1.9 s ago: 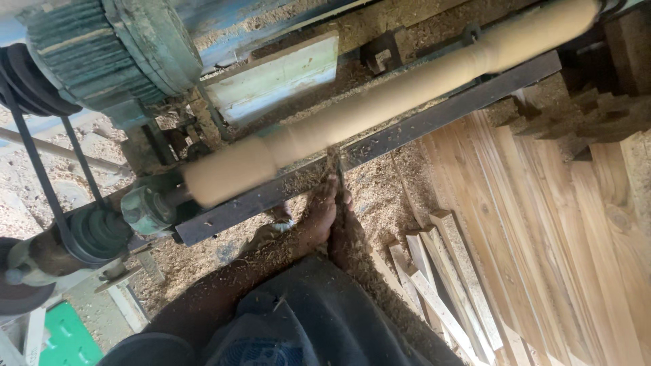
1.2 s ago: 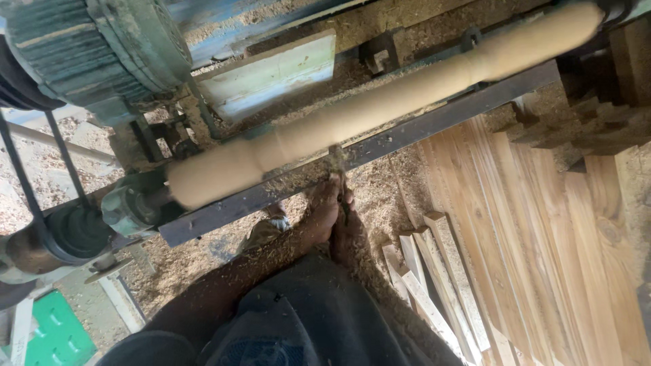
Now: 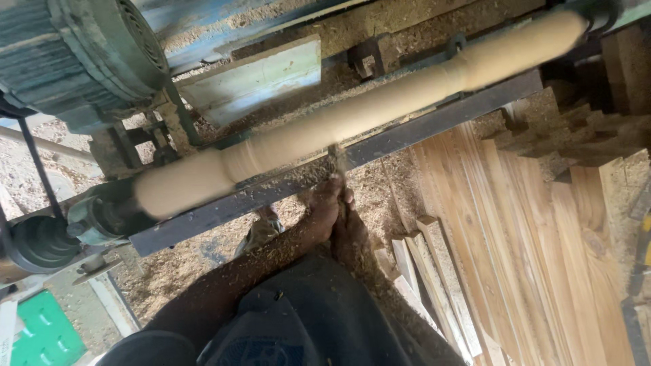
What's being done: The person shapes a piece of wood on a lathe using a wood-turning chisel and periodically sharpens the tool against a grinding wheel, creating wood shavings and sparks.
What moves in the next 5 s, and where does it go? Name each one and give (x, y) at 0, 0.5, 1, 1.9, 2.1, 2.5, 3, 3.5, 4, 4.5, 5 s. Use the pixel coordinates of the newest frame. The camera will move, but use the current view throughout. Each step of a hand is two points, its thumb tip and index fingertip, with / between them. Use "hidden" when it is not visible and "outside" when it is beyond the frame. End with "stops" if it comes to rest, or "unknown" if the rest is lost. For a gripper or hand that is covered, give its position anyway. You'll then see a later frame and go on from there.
narrow steel wood-turning chisel: (340, 186) (352, 182) (365, 176) (382, 166) (387, 162) (402, 157) (413, 152) (421, 147) (427, 146) (437, 141) (454, 144)
left hand: (338, 175)/(348, 188) (351, 175)/(357, 183) (365, 165)/(372, 180) (385, 154)/(394, 169) (390, 151)/(399, 172) (405, 143)/(417, 157) (416, 138)/(425, 151) (427, 133)/(435, 150) (430, 134)/(440, 150) (445, 125)/(456, 141) (464, 126)/(470, 136)
right hand: (346, 217)/(349, 209) (352, 212)/(354, 205) (363, 208)/(364, 202) (377, 196)/(377, 193) (384, 193)/(384, 189) (397, 185)/(396, 182) (406, 179)/(406, 178) (413, 177)/(411, 176) (420, 177)/(423, 173) (426, 177)/(428, 169) (452, 178)/(452, 169)

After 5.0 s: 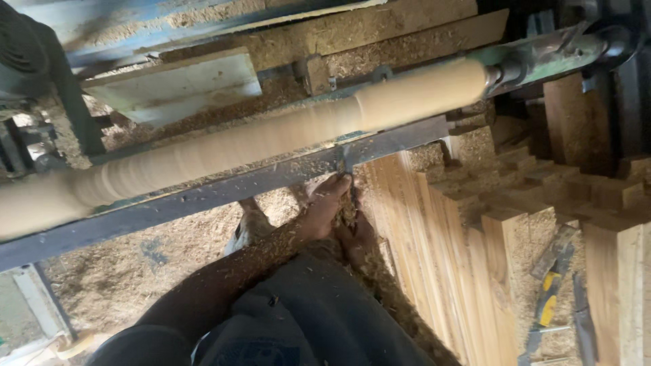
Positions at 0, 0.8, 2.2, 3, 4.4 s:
narrow steel wood-turning chisel: (347, 187) (347, 179) (329, 186) (318, 190) (289, 200)
left hand: (347, 175)/(356, 184) (355, 174)/(359, 176) (321, 178)/(339, 173) (313, 193)/(332, 185) (283, 205)/(301, 199)
right hand: (347, 221)/(352, 209) (361, 206)/(363, 190) (343, 216)/(343, 204) (326, 220)/(329, 209) (315, 235)/(313, 234)

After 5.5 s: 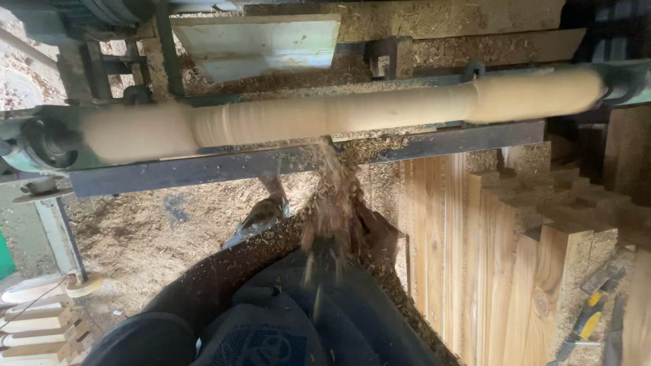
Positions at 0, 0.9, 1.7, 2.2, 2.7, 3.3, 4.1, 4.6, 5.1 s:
narrow steel wood-turning chisel: (342, 179) (322, 183) (304, 183) (294, 183) (283, 185) (268, 187) (391, 209) (439, 182) (456, 161)
left hand: (335, 179)/(355, 178) (315, 182)/(335, 181) (299, 182)/(318, 184) (287, 181)/(306, 183) (275, 182)/(294, 184) (259, 184)/(278, 185) (314, 215)/(312, 212) (437, 173)/(432, 178) (453, 139)/(460, 156)
right hand: (360, 210)/(355, 224) (344, 216)/(334, 232) (352, 238)/(338, 254) (314, 221)/(311, 231) (301, 227)/(299, 230) (290, 232)/(292, 229) (389, 230)/(387, 217) (450, 207)/(453, 190) (473, 188)/(477, 168)

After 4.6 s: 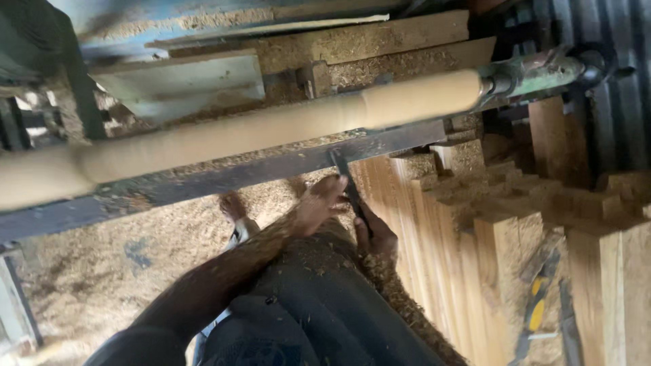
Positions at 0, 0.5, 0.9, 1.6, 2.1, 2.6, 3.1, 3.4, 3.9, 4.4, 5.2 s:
narrow steel wood-turning chisel: (352, 191) (362, 169) (358, 170) (344, 174) (338, 176) (328, 180) (316, 183) (306, 188) (296, 191) (280, 195) (253, 203)
left hand: (346, 183)/(347, 188) (360, 149)/(369, 164) (353, 154)/(366, 169) (338, 158)/(357, 165) (327, 172)/(347, 170) (332, 176)/(345, 181) (302, 193)/(323, 172) (303, 175)/(323, 172) (294, 187)/(308, 179) (285, 185)/(295, 187) (252, 201)/(267, 186)
right hand: (364, 213)/(367, 197) (375, 192)/(377, 173) (374, 194)/(375, 181) (356, 198)/(356, 182) (350, 200)/(348, 188) (341, 203)/(340, 192) (329, 205)/(327, 196) (322, 213)/(319, 203) (309, 218)/(307, 204) (285, 222)/(287, 206) (258, 236)/(257, 222)

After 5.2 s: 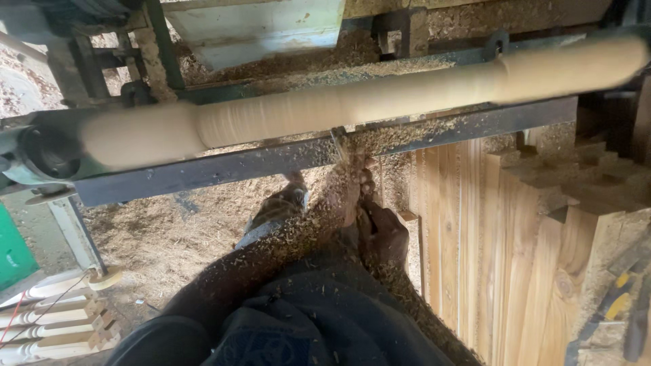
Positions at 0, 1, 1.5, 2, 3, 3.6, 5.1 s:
narrow steel wood-turning chisel: (353, 174) (316, 179) (290, 185) (275, 189) (261, 188) (448, 179) (414, 154)
left hand: (344, 170)/(365, 156) (309, 186)/(326, 168) (289, 182)/(306, 161) (262, 192)/(290, 173) (244, 186)/(282, 169) (421, 181)/(416, 172) (415, 141)/(432, 143)
right hand: (364, 211)/(365, 197) (322, 219)/(321, 203) (291, 223)/(292, 206) (274, 224)/(276, 207) (264, 223)/(266, 210) (442, 209)/(452, 195) (419, 189)/(421, 177)

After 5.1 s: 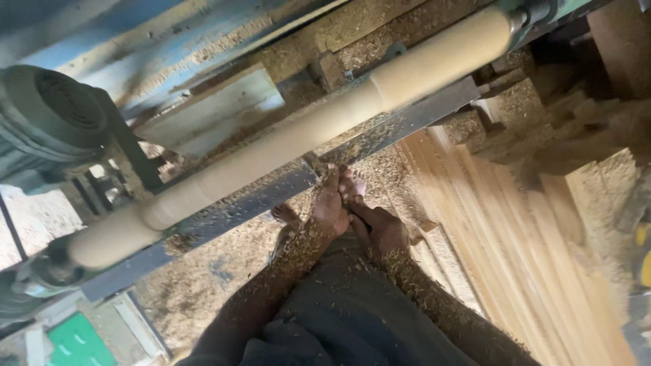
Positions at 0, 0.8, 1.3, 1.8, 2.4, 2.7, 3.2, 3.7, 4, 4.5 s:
narrow steel wood-turning chisel: (337, 187) (619, 283) hidden hidden hidden hidden hidden hidden hidden hidden
right hand: (356, 216)/(354, 204) (587, 300)/(603, 300) (630, 247)/(646, 235) (361, 200)/(361, 186) (273, 253)/(270, 243) (246, 254)/(241, 247) outside outside outside (26, 353)/(43, 337)

